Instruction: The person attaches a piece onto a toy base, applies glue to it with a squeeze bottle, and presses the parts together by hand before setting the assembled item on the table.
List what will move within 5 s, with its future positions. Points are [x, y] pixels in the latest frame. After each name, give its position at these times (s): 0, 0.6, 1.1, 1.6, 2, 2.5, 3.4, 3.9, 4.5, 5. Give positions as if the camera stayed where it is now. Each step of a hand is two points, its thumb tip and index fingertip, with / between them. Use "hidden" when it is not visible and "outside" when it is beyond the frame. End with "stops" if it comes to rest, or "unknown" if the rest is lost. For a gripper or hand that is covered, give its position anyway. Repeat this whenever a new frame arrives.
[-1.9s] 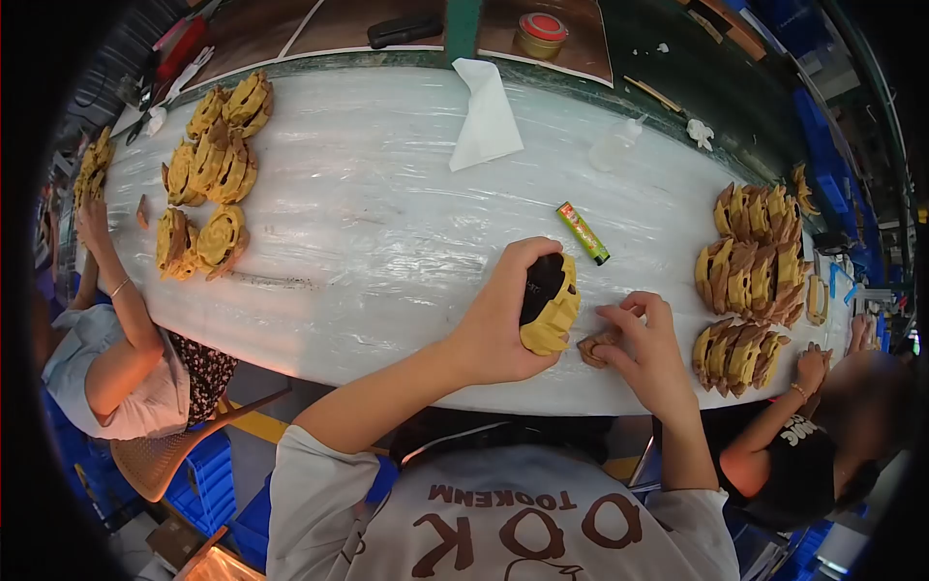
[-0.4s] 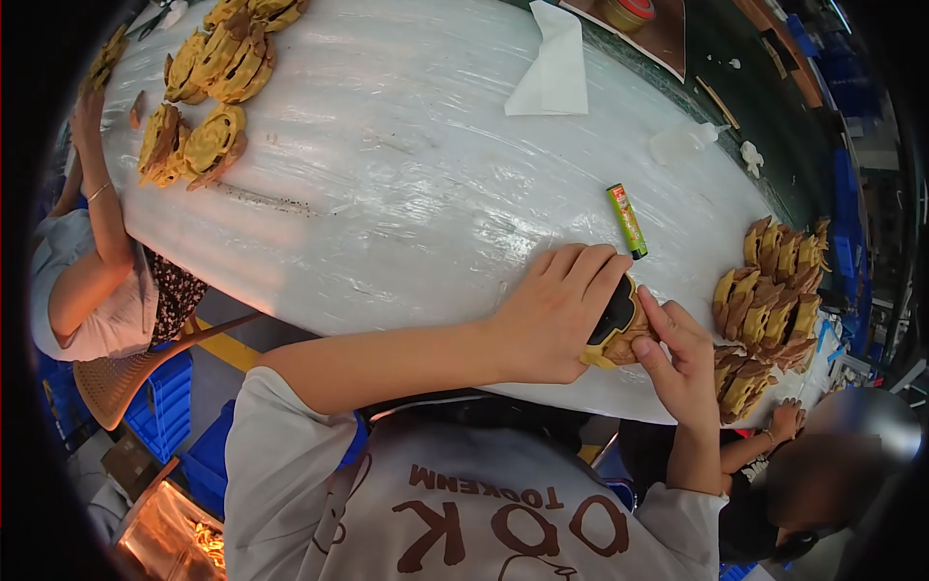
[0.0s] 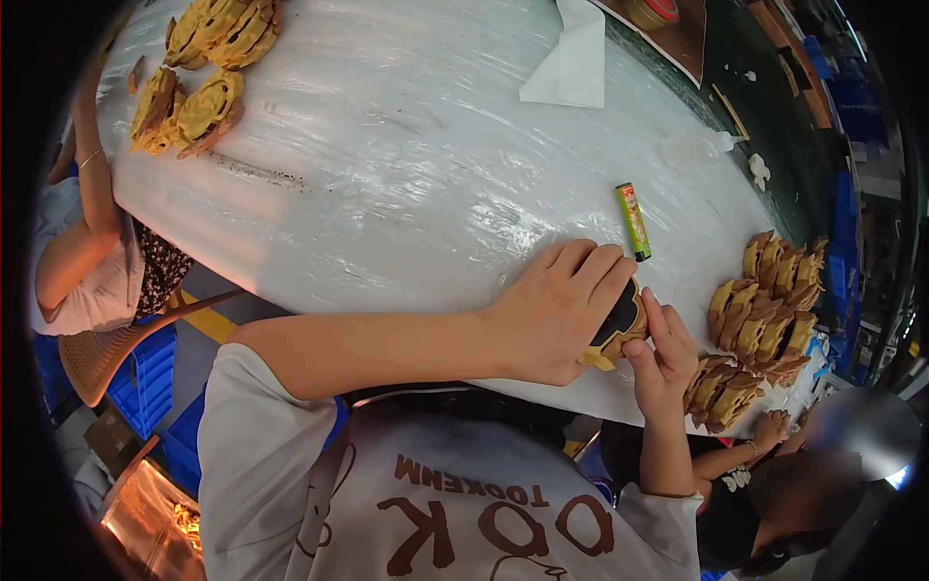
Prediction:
left hand: [591, 343]/[631, 267] [619, 354]/[636, 275] [614, 353]/[636, 286] [612, 353]/[635, 287] [610, 353]/[633, 288] [614, 350]/[634, 285] stops
right hand: [619, 342]/[644, 290] [633, 339]/[644, 294] [634, 346]/[639, 306] [639, 344]/[641, 306] [640, 341]/[642, 306] [643, 336]/[645, 301] [635, 348]/[642, 307] stops

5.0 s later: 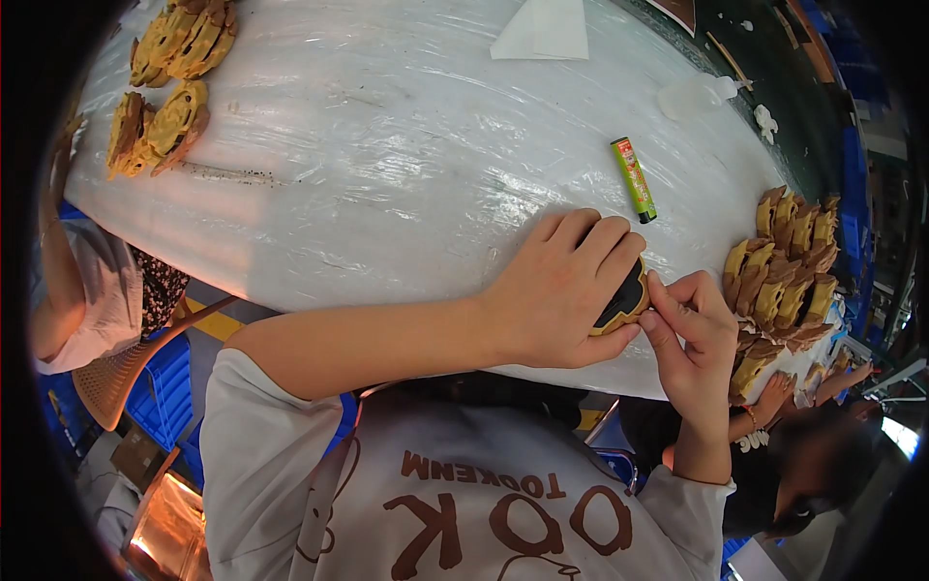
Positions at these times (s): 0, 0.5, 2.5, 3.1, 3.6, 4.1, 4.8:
yellow and black round toy base: [623, 296] [624, 296] hidden [623, 295] [627, 288] [623, 286] [708, 275]
small brown toy piece: [637, 315] [638, 315] hidden [640, 313] [645, 312] [650, 301] [706, 202]
clear glue squeeze bottle: [694, 96] [694, 96] [694, 96] [694, 96] [694, 96] [684, 86] [810, 266]

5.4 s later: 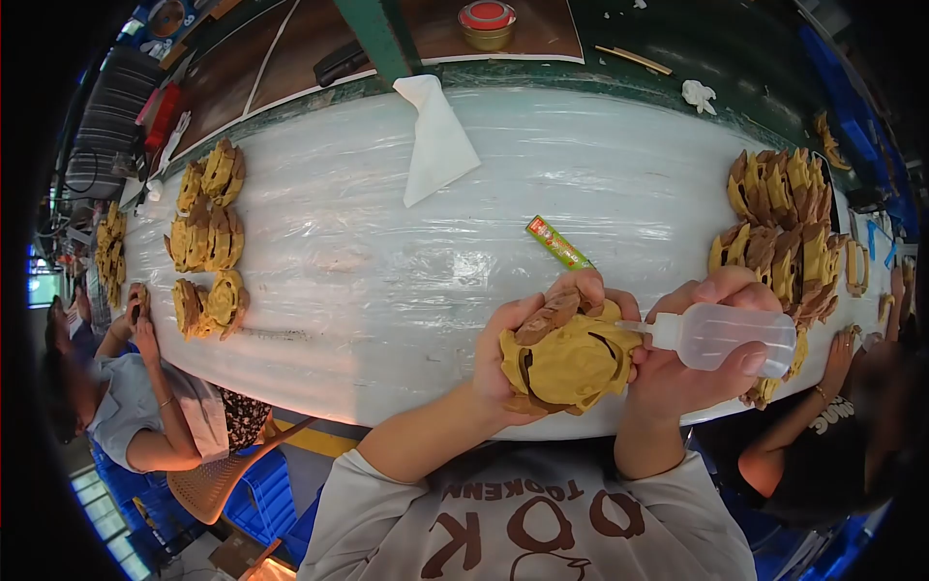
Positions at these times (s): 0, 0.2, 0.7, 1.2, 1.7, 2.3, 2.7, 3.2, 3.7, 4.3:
yellow and black round toy base: [570, 360] [568, 359] [565, 359] [565, 358] [560, 353] [547, 329] stops
small brown toy piece: [550, 314] [549, 313] [549, 314] [550, 314] [547, 306] [538, 274] stops
clear glue squeeze bottle: [724, 338] [722, 335] [715, 333] [715, 332] [713, 326] [615, 341] [611, 337] [626, 332] [636, 327] [648, 319]
left hand: [525, 291]/[599, 295] [524, 288]/[598, 296] [520, 286]/[597, 288] [521, 286]/[596, 288] [518, 283]/[590, 277] [504, 274]/[563, 251] [501, 272]/[565, 250] [504, 272]/[565, 250] stops
right hand: [768, 349]/[744, 286] [768, 345]/[739, 282] [763, 339]/[731, 283] [765, 334]/[728, 292] [762, 338]/[727, 281] [626, 355]/[654, 293] [621, 344]/[647, 294] [636, 333]/[657, 289] [645, 329]/[667, 283] [656, 318]/[678, 278]

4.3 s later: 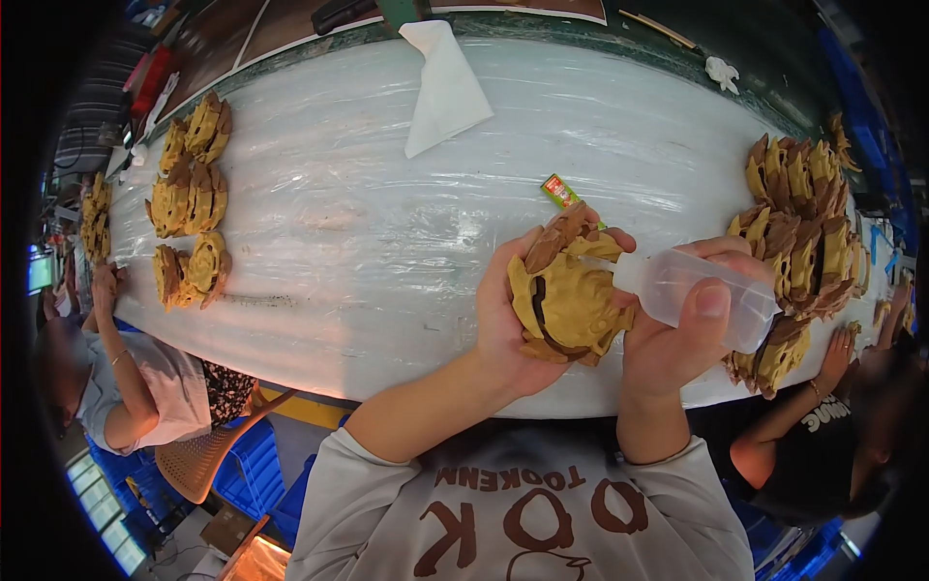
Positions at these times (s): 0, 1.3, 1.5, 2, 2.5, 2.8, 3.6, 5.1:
yellow and black round toy base: [570, 298] [496, 454] [497, 484] [521, 493] [530, 480] [537, 466] [548, 330] [539, 327]
small brown toy piece: [556, 238] [469, 407] [496, 446] [534, 461] [543, 446] [550, 430] [557, 275] [546, 278]
clear glue squeeze bottle: [698, 295] [584, 80] stops
left hand: [530, 232]/[595, 215] [452, 399]/[505, 400] [480, 434]/[524, 447] [520, 443]/[565, 460] [526, 428]/[569, 443] [525, 415]/[575, 424] [526, 251]/[588, 263] [514, 253]/[578, 266]
right hand: [709, 295]/[723, 253] [573, 100]/[614, 72] [555, 290]/[571, 265] [534, 482]/[533, 453] [535, 468]/[535, 440] [537, 458]/[536, 429] [543, 315]/[548, 263] [531, 310]/[532, 264]

